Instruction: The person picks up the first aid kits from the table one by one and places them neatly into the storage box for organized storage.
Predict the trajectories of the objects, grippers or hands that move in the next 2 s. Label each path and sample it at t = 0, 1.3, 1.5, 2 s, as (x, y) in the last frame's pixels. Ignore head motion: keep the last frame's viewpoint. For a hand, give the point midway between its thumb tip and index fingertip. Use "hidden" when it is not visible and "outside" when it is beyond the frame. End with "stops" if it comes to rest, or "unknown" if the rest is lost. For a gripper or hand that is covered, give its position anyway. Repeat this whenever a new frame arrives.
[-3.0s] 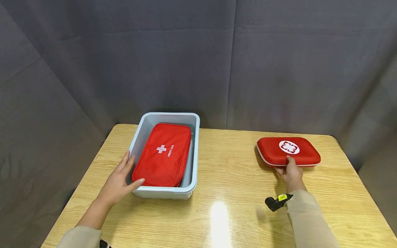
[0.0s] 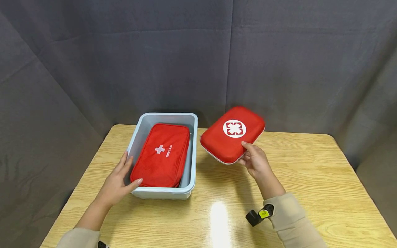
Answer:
red hard-shell first aid case with round white emblem: (233, 134) (211, 138) (208, 139) hidden
right hand: (241, 142) (224, 147) (221, 147) unknown

